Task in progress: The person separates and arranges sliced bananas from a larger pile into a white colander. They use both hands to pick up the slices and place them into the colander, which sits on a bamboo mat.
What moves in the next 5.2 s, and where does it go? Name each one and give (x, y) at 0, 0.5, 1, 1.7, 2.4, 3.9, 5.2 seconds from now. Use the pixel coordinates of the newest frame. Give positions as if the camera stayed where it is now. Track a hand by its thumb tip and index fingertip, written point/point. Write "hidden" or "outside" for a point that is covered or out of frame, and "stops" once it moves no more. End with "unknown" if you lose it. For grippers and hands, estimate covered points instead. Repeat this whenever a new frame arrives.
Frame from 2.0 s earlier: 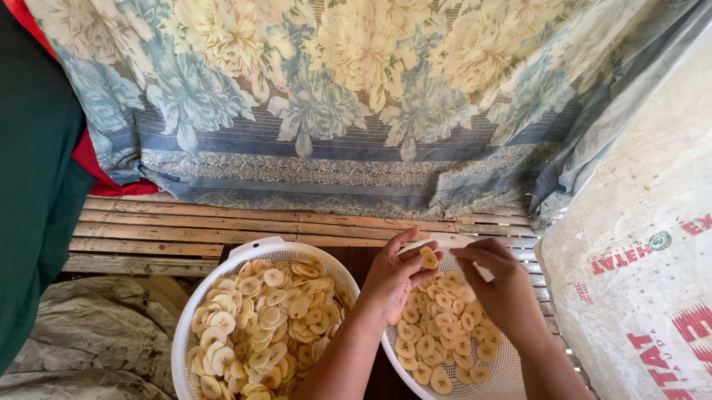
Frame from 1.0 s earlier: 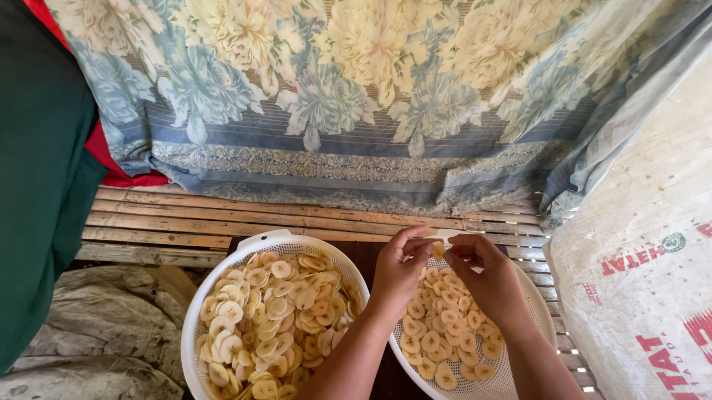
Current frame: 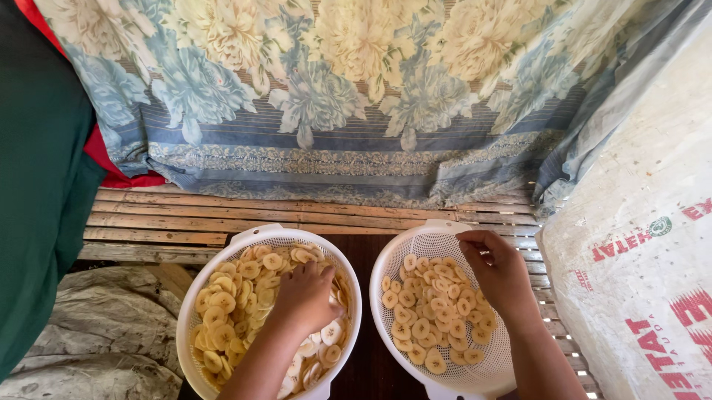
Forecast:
handful of banana slices: hidden (322, 270) (292, 239) (398, 247) (389, 236) (384, 223) (398, 236)
left hand: (342, 311)/(328, 266) (312, 279)/(333, 262) (285, 212)/(296, 212) (382, 213)/(410, 216) (361, 216)/(398, 215) (342, 213)/(383, 204) (388, 228)/(394, 204)
right hand: (464, 247)/(461, 239) (459, 250)/(457, 244) (421, 261)/(415, 250) (419, 251)/(411, 233) (384, 261)/(377, 235) (378, 261)/(374, 237) (404, 231)/(403, 212)

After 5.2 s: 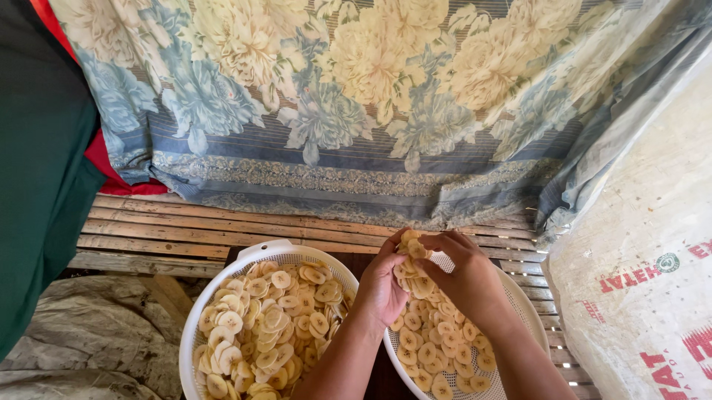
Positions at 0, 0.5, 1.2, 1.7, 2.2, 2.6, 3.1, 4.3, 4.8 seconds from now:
handful of banana slices: (413, 262) (414, 257) (420, 249) (416, 247) (416, 248) (419, 242) (417, 237) (391, 210) (398, 210)
left hand: (403, 253)/(409, 228) (406, 245)/(410, 223) (415, 252)/(416, 221) (419, 250)/(417, 221) (420, 247)/(416, 219) (424, 240)/(420, 214) (427, 231)/(421, 214) (387, 195)/(391, 192) (392, 194)/(400, 193)
right hand: (423, 258)/(423, 239) (458, 237)/(456, 227) (443, 235)/(439, 225) (428, 251)/(426, 233) (463, 233)/(461, 223) (442, 236)/(438, 222) (458, 227)/(455, 214) (417, 232)/(415, 217) (422, 207)/(420, 199)

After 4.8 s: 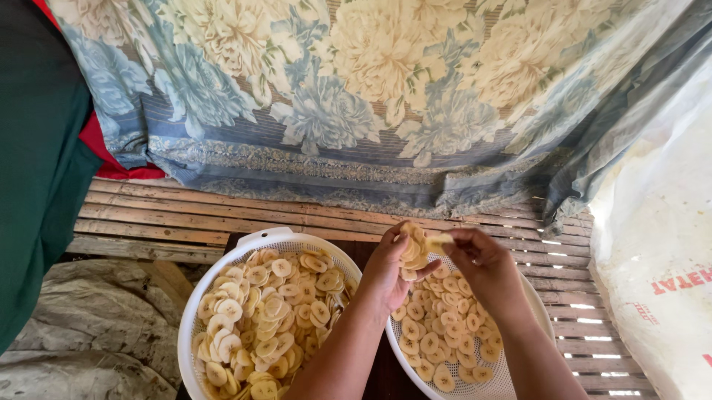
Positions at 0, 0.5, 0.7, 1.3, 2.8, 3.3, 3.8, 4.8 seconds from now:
handful of banana slices: (413, 249) (416, 240) (417, 238) (415, 227) (410, 218) stops
left hand: (406, 230)/(415, 225) (417, 227)/(418, 216) (417, 224)/(417, 216) (421, 229)/(418, 208) (414, 208)/(416, 202) (414, 208)/(418, 206) (414, 204)/(422, 208) (407, 204)/(421, 204)
right hand: (444, 252)/(442, 240) (434, 245)/(431, 232) (437, 241)/(433, 230) (442, 229)/(442, 217) (442, 220)/(440, 207) (448, 208)/(444, 198) (440, 214)/(438, 206) (459, 209)/(451, 200)

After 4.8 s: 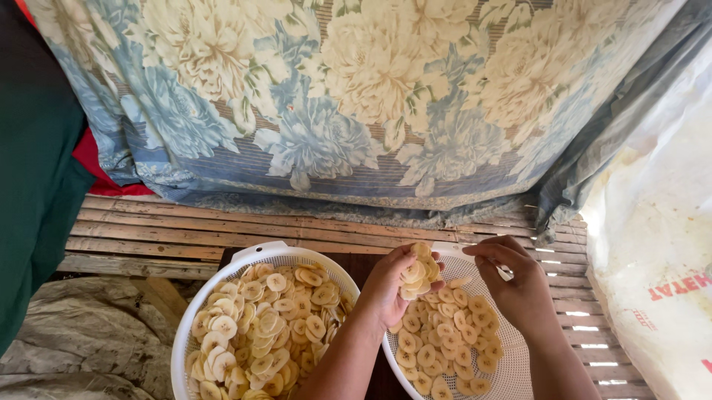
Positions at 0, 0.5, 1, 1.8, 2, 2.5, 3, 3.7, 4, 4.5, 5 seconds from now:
handful of banana slices: (418, 270) (421, 285) (426, 281) (426, 284) (426, 285) (423, 281) (423, 290) (425, 281) (424, 279) stops
left hand: (413, 251)/(430, 249) (428, 262)/(438, 266) (436, 266)/(438, 265) (436, 269)/(442, 273) (428, 260)/(440, 272) (423, 254)/(438, 261) (417, 254)/(442, 271) (426, 270)/(421, 240) stops
right hand: (476, 259)/(466, 248) (433, 271)/(430, 248) (459, 268)/(450, 254) (460, 269)/(451, 258) (456, 265)/(448, 254) (469, 262)/(462, 254) (445, 280)/(443, 270) (438, 280)/(434, 265) (436, 279)/(432, 265) (471, 269)/(466, 257) (443, 274)/(440, 259)

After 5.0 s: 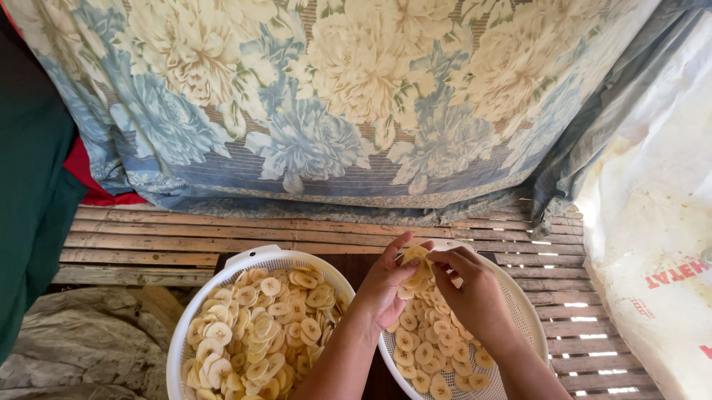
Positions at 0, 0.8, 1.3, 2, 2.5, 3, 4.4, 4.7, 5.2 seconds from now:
handful of banana slices: (415, 270) (424, 285) (420, 289) (425, 304) (442, 324) (445, 334) (457, 387) outside (450, 394)
left hand: (416, 261)/(411, 233) (426, 276)/(423, 241) (420, 283)/(418, 246) (409, 277)/(416, 260) (427, 336)/(432, 279) (430, 332)/(434, 282) (449, 371)/(456, 319) (462, 391)/(464, 336) outside/(433, 327)
right hand: (433, 269)/(430, 255) (443, 290)/(444, 276) (472, 294)/(466, 288) (478, 310)/(474, 299) (447, 356)/(441, 324) (516, 341)/(511, 323) outside/(500, 387) outside outside

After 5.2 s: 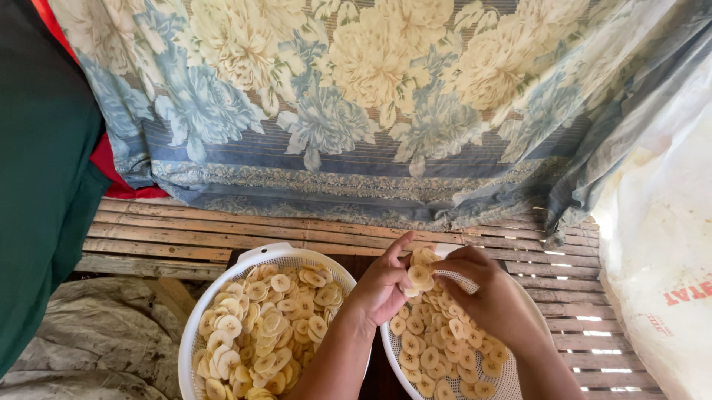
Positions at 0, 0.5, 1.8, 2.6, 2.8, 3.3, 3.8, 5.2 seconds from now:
handful of banana slices: (421, 271) (426, 282) (425, 282) (432, 283) (434, 291) (433, 285) (436, 298) (402, 288)
left hand: (410, 282)/(412, 233) (417, 293)/(423, 241) (419, 284)/(423, 245) (426, 281)/(431, 253) (431, 287)/(436, 260) (427, 280)/(428, 258) (431, 282)/(439, 264) (381, 254)/(395, 231)
right hand: (443, 281)/(436, 265) (440, 297)/(442, 288) (448, 301)/(440, 282) (482, 280)/(474, 265) (460, 290)/(458, 272) (499, 284)/(493, 284) (473, 288)/(466, 278) (474, 294)/(460, 276)

